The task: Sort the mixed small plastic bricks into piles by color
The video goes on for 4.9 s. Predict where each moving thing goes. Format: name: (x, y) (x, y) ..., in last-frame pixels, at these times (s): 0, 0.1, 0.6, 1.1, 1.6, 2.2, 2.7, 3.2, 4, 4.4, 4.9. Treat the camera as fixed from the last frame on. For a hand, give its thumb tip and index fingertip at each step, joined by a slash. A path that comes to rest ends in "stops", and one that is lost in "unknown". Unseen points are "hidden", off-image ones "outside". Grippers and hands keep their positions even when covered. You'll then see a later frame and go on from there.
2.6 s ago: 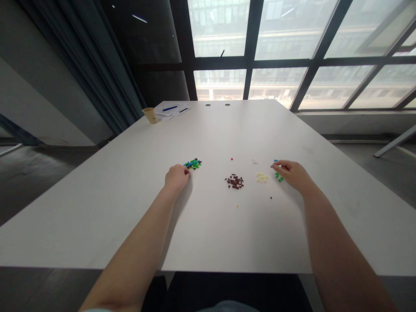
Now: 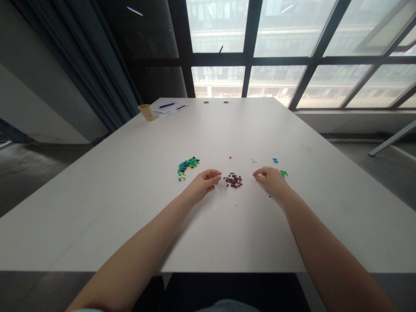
small pale yellow brick: hidden hidden hidden hidden hidden hidden hidden hidden (221, 180) (234, 196) (237, 197)
left hand: (224, 178)/(221, 176) (223, 178)/(220, 176) (207, 165)/(204, 165) (205, 165)/(202, 164) (204, 164)/(202, 164) (184, 167)/(187, 167) (186, 175)/(186, 174) (187, 173)/(187, 174) (221, 182)/(220, 180) (221, 185)/(222, 185) (236, 201)/(239, 197)
right hand: (257, 176)/(252, 176) (258, 176)/(253, 176) (263, 174)/(255, 174) (261, 174)/(255, 176) (262, 176)/(255, 178) (264, 172)/(257, 172) (264, 172)/(256, 172) (263, 172)/(256, 172) (257, 173)/(247, 173) (239, 181)/(233, 182) (244, 188)/(241, 189)

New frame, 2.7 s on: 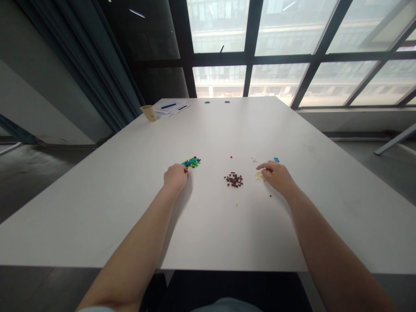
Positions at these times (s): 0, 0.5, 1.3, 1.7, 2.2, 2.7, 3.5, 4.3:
small pale yellow brick: hidden hidden (222, 178) (235, 195) (238, 196) (240, 194) (234, 181) (268, 174)
left hand: (188, 174)/(188, 174) (188, 172)/(189, 173) (222, 181)/(221, 179) (222, 183)/(223, 184) (237, 199)/(240, 195) (240, 194)/(241, 195) (235, 183)/(234, 184) (180, 158)/(179, 158)
right hand: (265, 171)/(257, 170) (265, 171)/(257, 170) (258, 172)/(248, 172) (240, 180)/(234, 181) (245, 187)/(243, 188) (246, 179)/(244, 181) (238, 180)/(235, 181) (270, 173)/(269, 175)

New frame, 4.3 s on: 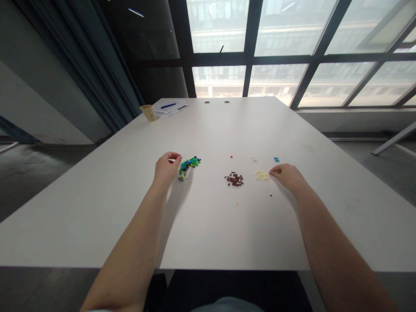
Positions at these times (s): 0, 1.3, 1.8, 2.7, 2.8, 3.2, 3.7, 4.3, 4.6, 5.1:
small pale yellow brick: hidden hidden hidden (227, 179) (227, 179) (229, 182) (258, 173) (264, 173) hidden hidden
left hand: (181, 157)/(180, 158) (184, 174)/(184, 173) (184, 173)/(185, 174) (225, 179)/(227, 178) (225, 179)/(227, 179) (229, 183)/(227, 178) (227, 178)/(226, 175) (195, 157)/(195, 155) (181, 177)/(181, 176) (179, 177)/(181, 176)
right hand: (271, 173)/(270, 174) (265, 168)/(265, 172) (264, 168)/(265, 172) (254, 171)/(253, 173) (250, 172)/(248, 174) (234, 184)/(229, 181) (259, 172)/(258, 173) (264, 172)/(264, 172) (265, 165)/(266, 170) (265, 166)/(265, 170)

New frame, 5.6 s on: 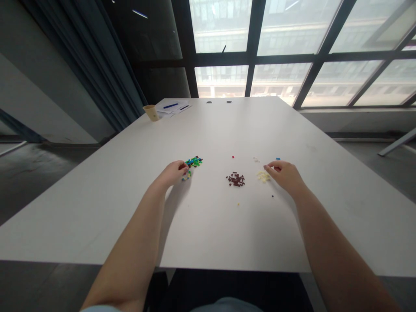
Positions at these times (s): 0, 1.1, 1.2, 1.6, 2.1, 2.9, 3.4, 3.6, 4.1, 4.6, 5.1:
small blue brick: hidden (228, 175) (230, 176) (244, 169) (285, 164) (279, 162) hidden hidden hidden hidden hidden
small blue brick: hidden (184, 174) (184, 174) (184, 174) (184, 174) (184, 174) (182, 175) (191, 177) (226, 184) (227, 184) (264, 167)
left hand: (189, 169)/(189, 172) (227, 175)/(228, 174) (229, 177)/(230, 175) (231, 178)/(231, 175) (230, 179)/(229, 176) (179, 174)/(177, 174) (183, 174)/(184, 174) (198, 166)/(198, 166) (228, 185)/(229, 183) (228, 188)/(228, 185) (232, 189)/(232, 186)
right hand: (266, 166)/(266, 170) (239, 178)/(233, 177) (238, 179)/(232, 177) (248, 170)/(246, 171) (286, 164)/(286, 165) (286, 163)/(281, 161) (283, 164)/(278, 162) (278, 162)/(272, 160) (243, 177)/(236, 177) (237, 183)/(231, 183) (232, 188)/(230, 191)

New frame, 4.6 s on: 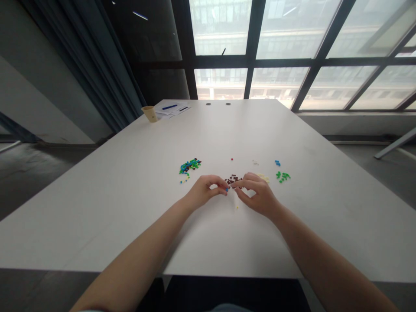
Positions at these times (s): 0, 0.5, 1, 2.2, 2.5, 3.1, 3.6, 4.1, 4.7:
small blue brick: (228, 190) (264, 171) (283, 162) hidden hidden hidden hidden hidden hidden
small blue brick: (181, 183) (181, 183) (181, 183) hidden hidden hidden (213, 174) (222, 182) (252, 162)
left hand: (228, 193)/(228, 190) (232, 195)/(232, 191) (229, 189)/(232, 187) (182, 186)/(183, 182) (183, 179)/(186, 179) (185, 183)/(187, 183) (212, 175)/(211, 173) (221, 185)/(218, 182) (226, 185)/(221, 178)
right hand: (238, 189)/(231, 188) (233, 194)/(230, 196) (286, 162)/(284, 163) (271, 161)/(273, 168) (269, 162)/(271, 168) (269, 162)/(271, 168) (260, 165)/(262, 171) (232, 185)/(227, 183) (255, 165)/(251, 164)

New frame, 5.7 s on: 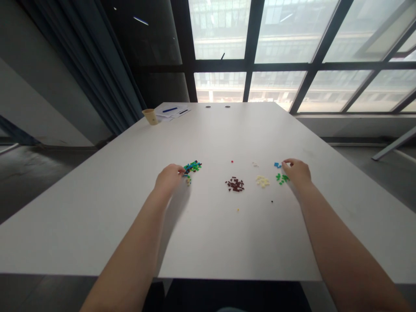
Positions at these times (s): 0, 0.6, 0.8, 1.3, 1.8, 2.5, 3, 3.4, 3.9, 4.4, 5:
small pale yellow brick: hidden hidden hidden (212, 174) (226, 182) (229, 184) (268, 176) (268, 178) hidden hidden hidden
left hand: (184, 173)/(186, 173) (190, 180)/(190, 180) (191, 179)/(190, 180) (210, 176)/(212, 175) (225, 184)/(225, 183) (228, 185)/(224, 183) (218, 176)/(216, 174) (203, 165)/(201, 163) (185, 181)/(189, 179) (186, 179)/(189, 178) (203, 172)/(202, 171)
right hand: (283, 164)/(282, 163) (268, 164)/(266, 166) (267, 165)/(266, 166) (256, 168)/(254, 171) (234, 186)/(232, 184) (233, 186)/(231, 185) (270, 175)/(270, 175) (272, 179)/(269, 178) (266, 170)/(268, 173) stops

